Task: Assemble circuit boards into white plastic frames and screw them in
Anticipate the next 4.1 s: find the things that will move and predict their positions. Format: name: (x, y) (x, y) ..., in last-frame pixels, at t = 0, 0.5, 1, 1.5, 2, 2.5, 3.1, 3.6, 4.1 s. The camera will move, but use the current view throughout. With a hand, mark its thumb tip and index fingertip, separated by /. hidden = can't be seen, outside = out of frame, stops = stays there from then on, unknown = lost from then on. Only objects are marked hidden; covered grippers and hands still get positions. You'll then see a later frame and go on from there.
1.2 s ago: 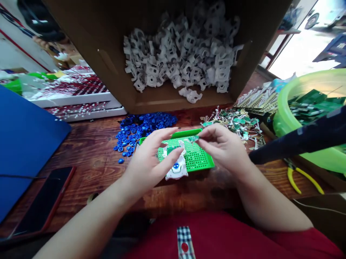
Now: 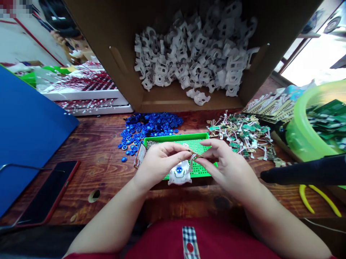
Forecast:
small green circuit board with wire: (194, 156) (195, 175) (198, 159) (191, 165) (194, 146) (198, 143) (181, 162) stops
small black plastic bracket: hidden hidden hidden hidden hidden (155, 140) (176, 166) stops
left hand: (191, 155)/(191, 153) (197, 169)/(198, 173) (189, 165)/(195, 170) (167, 151)/(172, 143) (151, 131)/(150, 129) (155, 139)/(153, 130) (181, 171)/(180, 159) (182, 173)/(182, 167) (182, 170)/(179, 166)
right hand: (199, 159)/(200, 145) (205, 179)/(197, 167) (203, 166)/(199, 155) (196, 171)/(191, 164) (197, 155)/(193, 147) (200, 152)/(198, 143) (190, 169)/(184, 159) (189, 170)/(184, 164) (187, 171)/(182, 164)

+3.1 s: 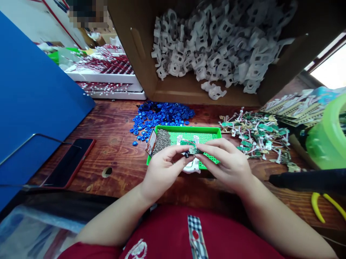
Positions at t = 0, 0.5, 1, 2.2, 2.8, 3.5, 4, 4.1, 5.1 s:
white plastic frame with green circuit board: (191, 161) (191, 161) (191, 161) (184, 156) (186, 160) (182, 162) (181, 163) (180, 163) (178, 163)
small green circuit board with wire: (193, 150) (192, 153) (191, 153) (197, 140) (189, 151) (183, 172) (180, 175) stops
small black plastic bracket: (187, 154) (189, 157) (189, 156) (194, 144) (188, 156) (184, 179) (183, 182) (183, 182) (181, 179)
left hand: (192, 159)/(192, 148) (193, 161)/(192, 155) (193, 158)/(190, 154) (178, 164)/(177, 162) (186, 166)/(183, 158) (191, 192)/(191, 165) (186, 177)/(189, 162) (185, 176)/(189, 161) (183, 179)/(183, 167)
right hand: (202, 158)/(197, 147) (200, 159)/(195, 152) (197, 159)/(193, 153) (198, 153)/(201, 138) (193, 161)/(193, 150) (193, 186)/(188, 169) (198, 189)/(183, 176) (198, 189)/(184, 175) (188, 177)/(189, 175)

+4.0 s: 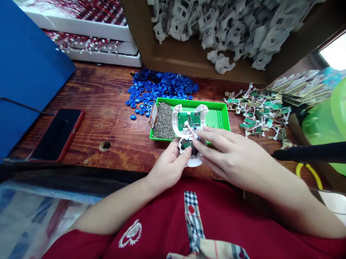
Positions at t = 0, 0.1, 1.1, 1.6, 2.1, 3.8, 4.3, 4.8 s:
white plastic frame with green circuit board: (190, 133) (189, 133) (184, 135) (175, 140) (172, 135) (174, 135) (172, 134) (163, 136)
small green circuit board with wire: (188, 145) (187, 145) (186, 148) (174, 149) (174, 144) (175, 141) (174, 141) (166, 144)
small black plastic bracket: (191, 152) (192, 152) (187, 150) (180, 154) hidden hidden hidden hidden
black electric screwdriver: (316, 154) (316, 154) (316, 154) (316, 154) (322, 139) hidden (232, 112) (244, 104)
left hand: (195, 147)/(197, 134) (194, 146)/(196, 133) (191, 150)/(189, 139) (183, 153)/(183, 143) (186, 145)/(186, 140) (185, 140)/(184, 132) (185, 138)/(183, 128) (174, 143)/(172, 135)
right hand: (207, 158)/(192, 146) (207, 158)/(193, 146) (195, 148)/(196, 146) unknown

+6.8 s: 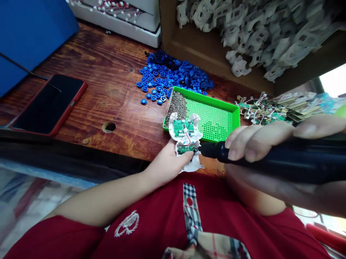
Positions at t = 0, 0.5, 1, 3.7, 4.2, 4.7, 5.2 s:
white plastic frame with green circuit board: (186, 140) (186, 143) (180, 142) (187, 147) (185, 133) (184, 112) (179, 130)
small green circuit board with wire: (186, 149) (186, 152) (180, 149) (184, 157) (186, 141) (185, 119) (179, 139)
small black plastic bracket: hidden hidden (188, 151) (192, 160) (190, 150) (190, 126) (186, 143)
black electric screwdriver: hidden hidden (297, 124) hidden hidden hidden (300, 83)
left hand: (199, 151)/(195, 144) (199, 153)/(193, 139) (191, 151)/(186, 138) (196, 162)/(191, 146) (192, 148)/(200, 130) (196, 125)/(196, 109) (193, 145)/(185, 130)

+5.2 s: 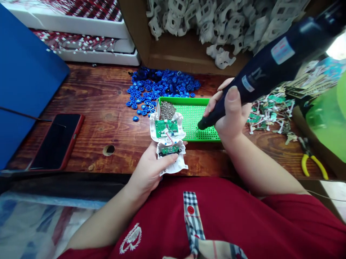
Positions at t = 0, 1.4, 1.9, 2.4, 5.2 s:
white plastic frame with green circuit board: (169, 141) (182, 157) (174, 154) (171, 152) (172, 117)
small green circuit board with wire: (170, 150) (183, 167) (176, 163) (174, 160) (175, 122)
small black plastic bracket: (178, 152) (192, 166) (184, 162) (182, 159) (181, 126)
black electric screwdriver: (268, 70) hidden (262, 117) (253, 90) (255, 104)
left hand: (183, 153)/(176, 139) (193, 167)/(185, 150) (184, 162)/(177, 146) (182, 161)/(173, 143) (183, 124)/(183, 113)

